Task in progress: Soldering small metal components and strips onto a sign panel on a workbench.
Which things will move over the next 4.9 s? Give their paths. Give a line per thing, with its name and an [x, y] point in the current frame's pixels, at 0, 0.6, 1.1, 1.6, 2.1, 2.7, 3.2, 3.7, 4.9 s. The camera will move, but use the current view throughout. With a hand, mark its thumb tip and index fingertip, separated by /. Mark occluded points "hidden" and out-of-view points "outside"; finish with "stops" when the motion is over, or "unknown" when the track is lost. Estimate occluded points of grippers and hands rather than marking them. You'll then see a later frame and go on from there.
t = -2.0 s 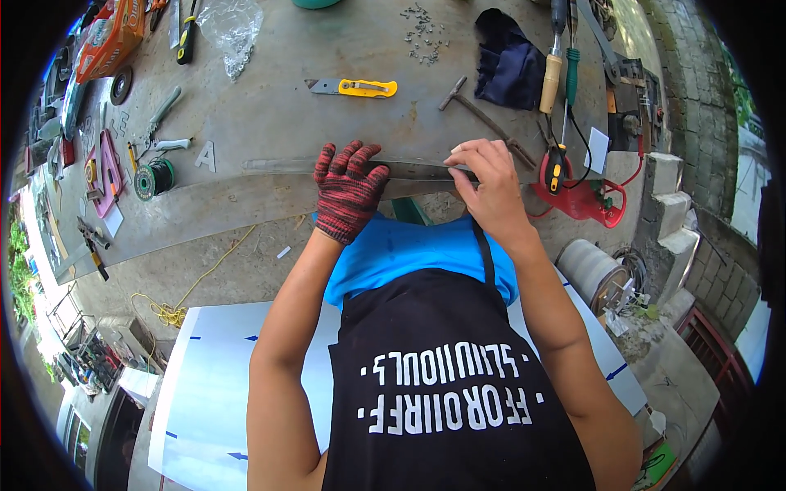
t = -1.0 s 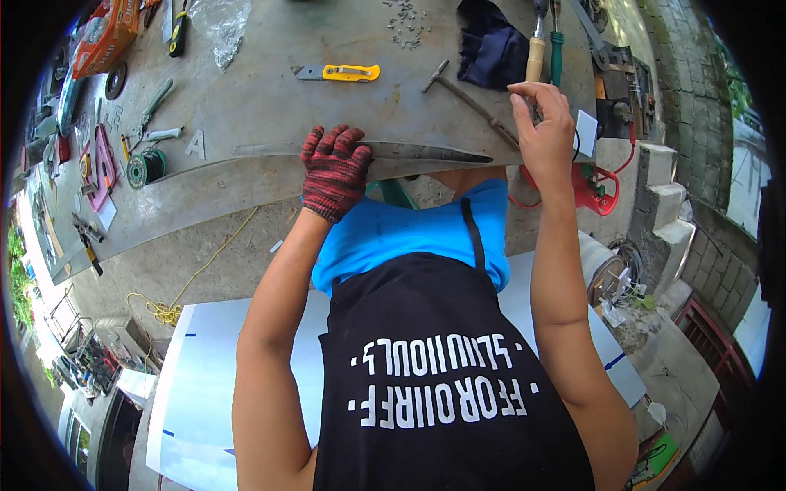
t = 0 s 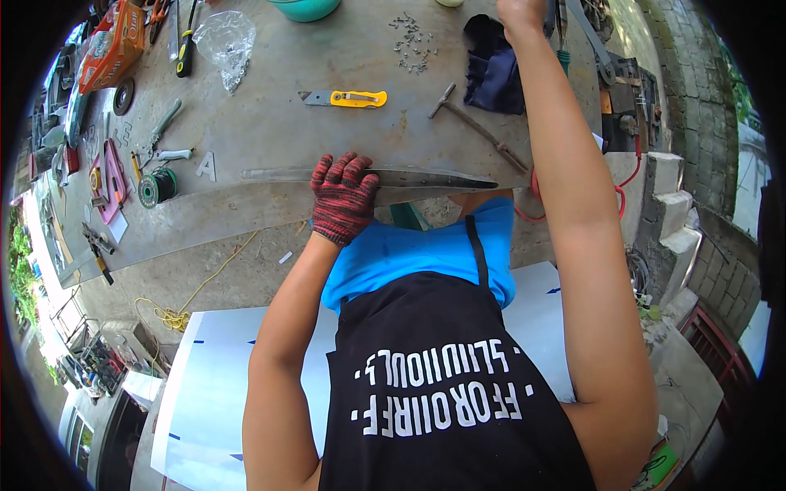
thin metal flux applicator stick: [466, 41] [439, 164] [405, 166] [403, 167] [402, 166] [399, 168] [475, 80] outside [409, 168]
right hand: outside [450, 160]/[444, 153] [423, 169]/[420, 162] [422, 175]/[417, 167] [419, 175]/[419, 167] [418, 174]/[416, 167] [498, 79]/[493, 73] outside [421, 165]/[422, 163]

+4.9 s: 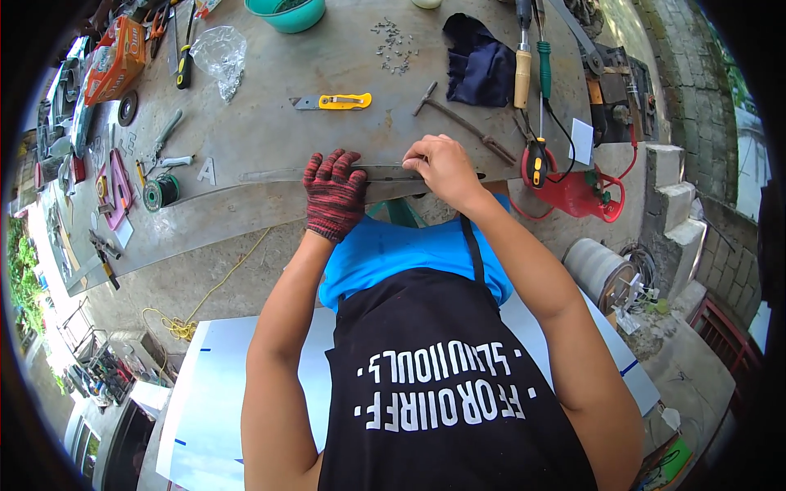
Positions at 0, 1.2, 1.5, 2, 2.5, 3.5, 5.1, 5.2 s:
thin metal flux applicator stick: [395, 166] outside stops
large soldering iron with wooden handle: [524, 39] [523, 35] [527, 33] [534, 69] [453, 165] [437, 162] [432, 156] [432, 155]
right hand: [408, 163]/[409, 161] [520, 74]/[534, 71] [514, 71]/[530, 70] [598, 120]/[599, 101] [551, 174]/[539, 141] [531, 188]/[518, 151] [534, 183]/[522, 159] [533, 182]/[522, 159]

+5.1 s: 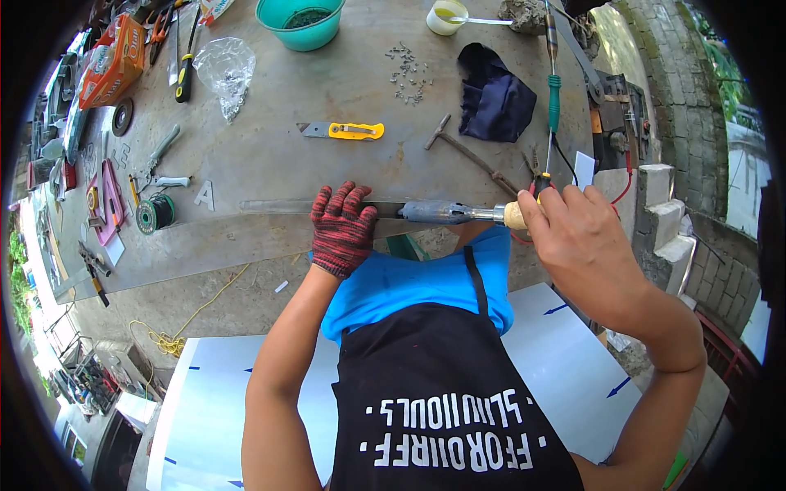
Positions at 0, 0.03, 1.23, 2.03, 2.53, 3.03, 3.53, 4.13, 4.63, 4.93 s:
right hand: [551, 229]/[541, 206] [550, 228]/[541, 206] [551, 237]/[530, 198] [547, 225]/[542, 211] [547, 225]/[544, 213] [540, 223]/[531, 197] [540, 227]/[540, 222] [556, 227]/[550, 213] [550, 233]/[540, 211] [542, 236]/[521, 201]

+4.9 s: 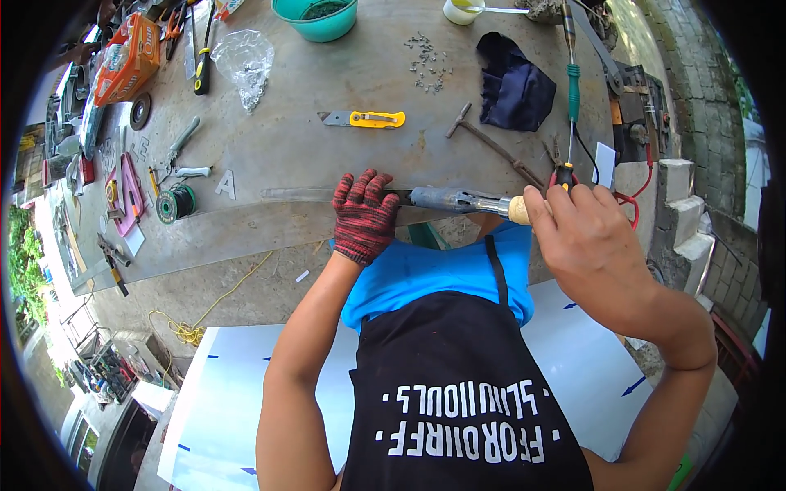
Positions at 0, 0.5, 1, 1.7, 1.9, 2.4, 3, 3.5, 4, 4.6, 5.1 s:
right hand: [563, 224]/[542, 188] [561, 215]/[554, 200] [565, 214]/[555, 199] [567, 215]/[553, 189] [568, 217]/[550, 184] [572, 217]/[557, 187] [571, 222]/[558, 195] [576, 230]/[550, 190] [569, 228]/[557, 200] [570, 226]/[553, 191] [569, 226]/[550, 188]

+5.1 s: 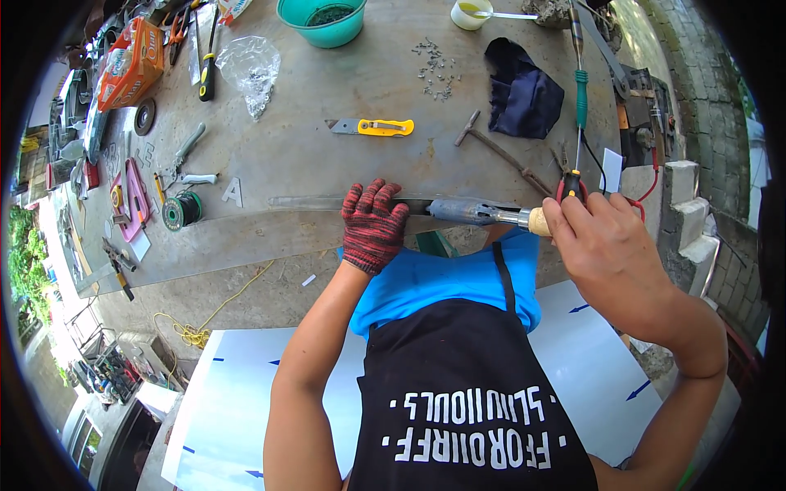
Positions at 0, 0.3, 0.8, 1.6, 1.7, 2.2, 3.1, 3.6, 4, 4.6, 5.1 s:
large soldering iron with wooden handle: [495, 214] [496, 213] [493, 214] [539, 201] [556, 196] [667, 133] [575, 55] [559, 52] [554, 54] [561, 55] [568, 68]
right hand: [578, 236]/[560, 198] [578, 235]/[563, 206] [576, 227]/[562, 196] [618, 226]/[615, 191] [631, 230]/[631, 197] [679, 210]/[688, 191] [562, 97]/[565, 99] [549, 89]/[559, 91] [546, 94]/[563, 89] [549, 98]/[568, 91] [503, 187]/[507, 170]

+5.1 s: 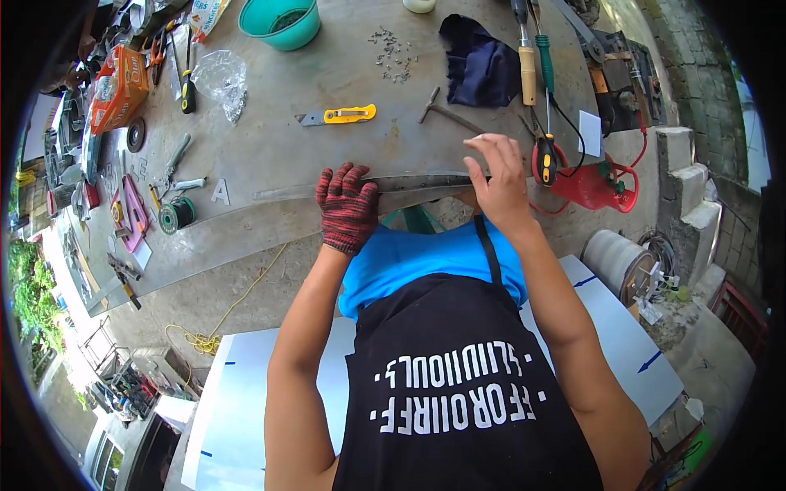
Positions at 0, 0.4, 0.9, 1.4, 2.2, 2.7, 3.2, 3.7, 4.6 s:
long curved metal strip: [377, 185] [376, 186] [374, 189] [369, 181] [359, 181] stops
left hand: [374, 197]/[374, 190] [371, 196]/[370, 189] [371, 198]/[370, 190] [385, 187]/[382, 178] [355, 206]/[344, 186] [385, 225]/[379, 217] [380, 222]/[375, 216] [378, 223]/[373, 217] [351, 208]/[343, 196]
right hand: [472, 159]/[473, 141] [452, 181]/[449, 169] [449, 178]/[448, 171] [456, 166]/[459, 162] [459, 192]/[458, 183] [447, 238]/[443, 232] [443, 218]/[438, 213] [443, 218]/[438, 214] [452, 229]/[447, 224]

